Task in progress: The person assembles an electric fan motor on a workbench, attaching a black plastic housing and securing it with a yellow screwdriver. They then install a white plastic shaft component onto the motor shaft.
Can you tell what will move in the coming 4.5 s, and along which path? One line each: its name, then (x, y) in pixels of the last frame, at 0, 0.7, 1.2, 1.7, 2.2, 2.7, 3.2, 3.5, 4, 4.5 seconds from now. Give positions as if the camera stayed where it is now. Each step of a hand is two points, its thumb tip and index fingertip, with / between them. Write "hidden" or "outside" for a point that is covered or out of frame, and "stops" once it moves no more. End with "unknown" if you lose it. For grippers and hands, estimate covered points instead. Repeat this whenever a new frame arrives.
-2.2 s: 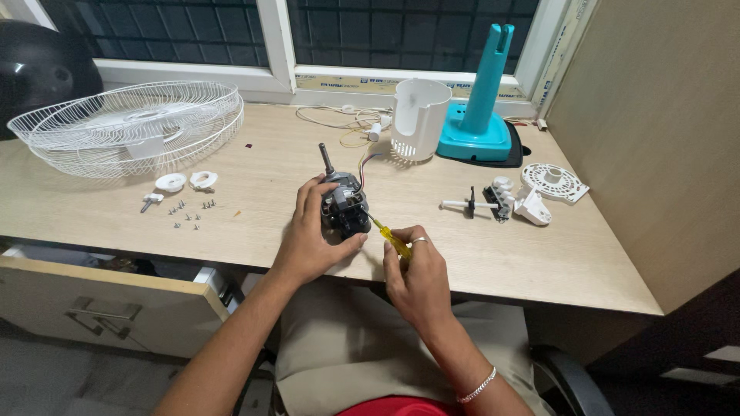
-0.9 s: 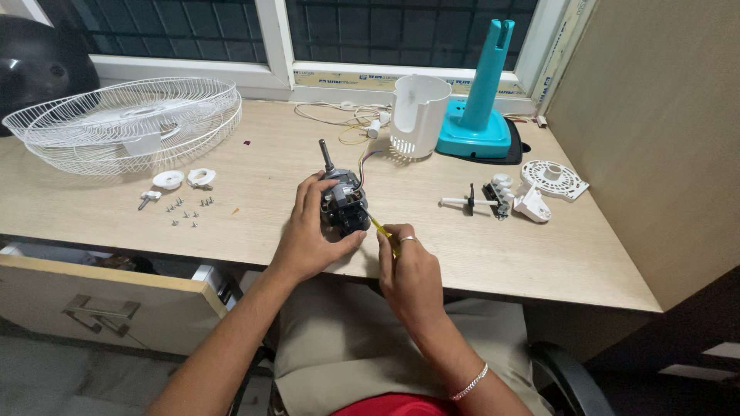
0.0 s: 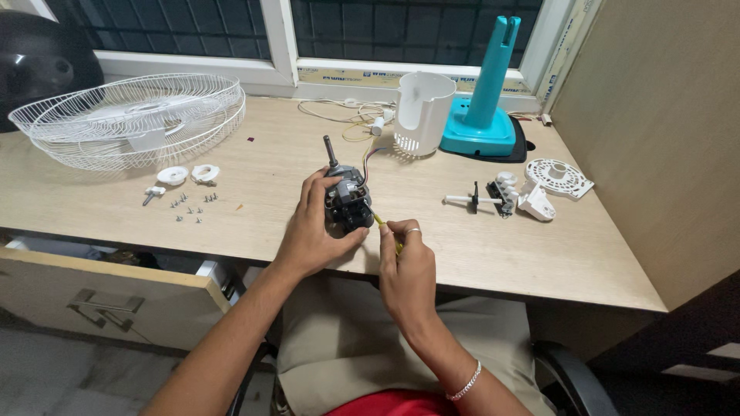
yellow screwdriver: (384, 226) (385, 228) (393, 225) (386, 223) (393, 225) (458, 213) (454, 227) stops
right hand: (385, 226)/(390, 230) (389, 230)/(388, 234) (390, 227)/(392, 218) (379, 223)/(386, 220) (388, 217)/(390, 220) (460, 223)/(455, 205) (443, 232)/(444, 222) (447, 230)/(451, 222) (456, 226)/(458, 221) (455, 228)/(458, 222)

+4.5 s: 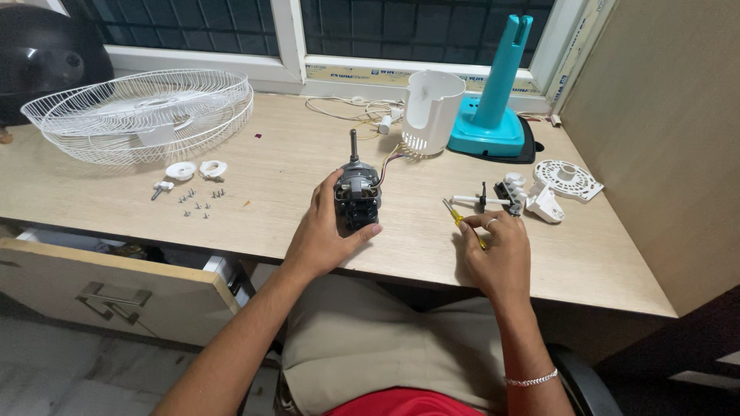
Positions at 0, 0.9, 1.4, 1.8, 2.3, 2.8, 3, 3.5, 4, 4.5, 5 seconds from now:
left hand: (380, 229)/(336, 170) (380, 237)/(347, 171) (350, 233)/(350, 170) (341, 219)/(349, 172) (341, 216)/(346, 169) (340, 216)/(353, 192) (341, 217)/(352, 194) (342, 220)/(354, 189) (355, 224)/(360, 191) (351, 220)/(356, 186) (355, 218)/(345, 177)

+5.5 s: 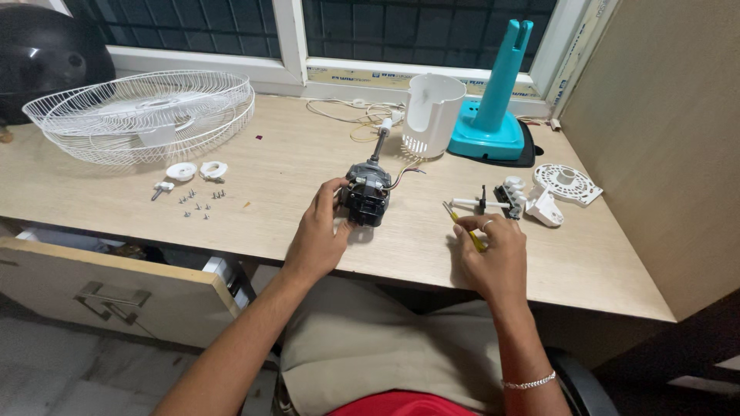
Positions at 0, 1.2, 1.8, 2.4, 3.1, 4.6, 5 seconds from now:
fan motor with black gear housing: (368, 193) (371, 193) (379, 191) (377, 192) (361, 205) (350, 197) (350, 198)
white plastic shaft with black cover plate: (481, 203) (481, 203) (481, 203) (481, 203) (481, 203) (481, 205) (496, 194)
left hand: (358, 219)/(345, 181) (359, 224)/(349, 181) (364, 228)/(359, 182) (378, 222)/(338, 166) (382, 232)/(342, 180) (357, 214)/(333, 175) (360, 215)/(356, 201)
right hand: (457, 229)/(459, 223) (350, 221)/(404, 178) (375, 207)/(410, 180) (403, 194)/(389, 203) (404, 187)/(398, 190) (487, 211)/(488, 205) (515, 194)/(510, 187)

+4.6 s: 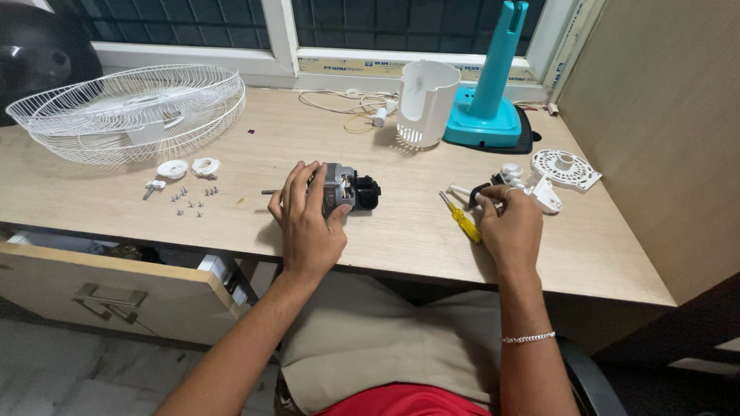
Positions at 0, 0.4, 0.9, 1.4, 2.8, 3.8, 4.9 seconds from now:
white plastic shaft with black cover plate: (476, 195) (490, 184) (425, 190) (382, 207) (379, 191) stops
left hand: (350, 208)/(323, 169) (352, 209)/(347, 194) (383, 223)/(374, 204) (373, 217)/(370, 207) (361, 224)/(364, 199) (359, 201)/(353, 173) (378, 157)/(369, 172)
right hand: (482, 201)/(484, 195) (510, 183)/(505, 175) (445, 178)/(453, 160) (395, 195)/(405, 176) (371, 221)/(382, 182) (381, 206)/(389, 186) (383, 211)/(386, 185)

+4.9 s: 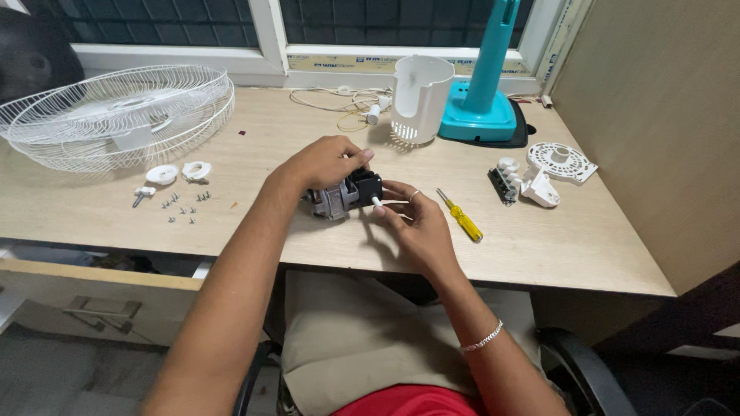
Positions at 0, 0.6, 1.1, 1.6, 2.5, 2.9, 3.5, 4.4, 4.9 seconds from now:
white plastic shaft with black cover plate: (371, 194) (374, 193) (376, 199) (376, 201) (368, 208) (371, 210) (370, 201) stops
left hand: (372, 155)/(363, 171) (385, 166)/(365, 178) (386, 188)/(364, 178) (372, 145)/(365, 173) (369, 142)/(363, 173) (369, 141)/(363, 172) (372, 147)/(366, 173) (374, 144)/(366, 173) (375, 141)/(367, 173)
right hand: (378, 211)/(381, 184) (386, 206)/(383, 186) (384, 214)/(386, 192) (393, 207)/(392, 191) (373, 229)/(372, 211) (375, 222)/(377, 208) (372, 210)/(381, 198) (349, 222)/(366, 183) (354, 214)/(373, 181)

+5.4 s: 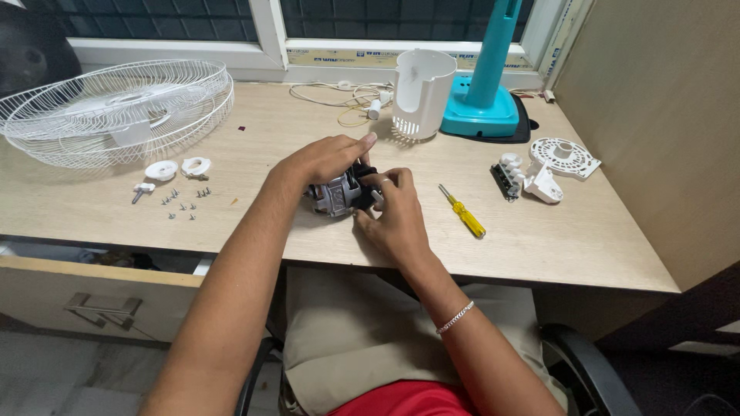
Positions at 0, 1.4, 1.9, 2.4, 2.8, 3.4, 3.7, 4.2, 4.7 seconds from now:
white plastic shaft with black cover plate: (369, 195) (368, 198) (384, 190) (380, 186) (373, 183) (374, 188) (369, 183) stops
left hand: (373, 137)/(365, 170) (371, 134)/(365, 169) (372, 133)/(365, 166) (371, 132)/(366, 166) (371, 134)/(364, 167) (370, 133)/(364, 165) (371, 135)/(365, 167) (364, 174)/(364, 173) (365, 179)/(363, 172)
right hand: (356, 213)/(364, 178) (361, 216)/(368, 183) (373, 189)/(384, 181) (392, 182)/(384, 182) (379, 189)/(387, 177) (365, 203)/(384, 182) (358, 215)/(372, 184) (355, 215)/(368, 183) (354, 217)/(366, 183)

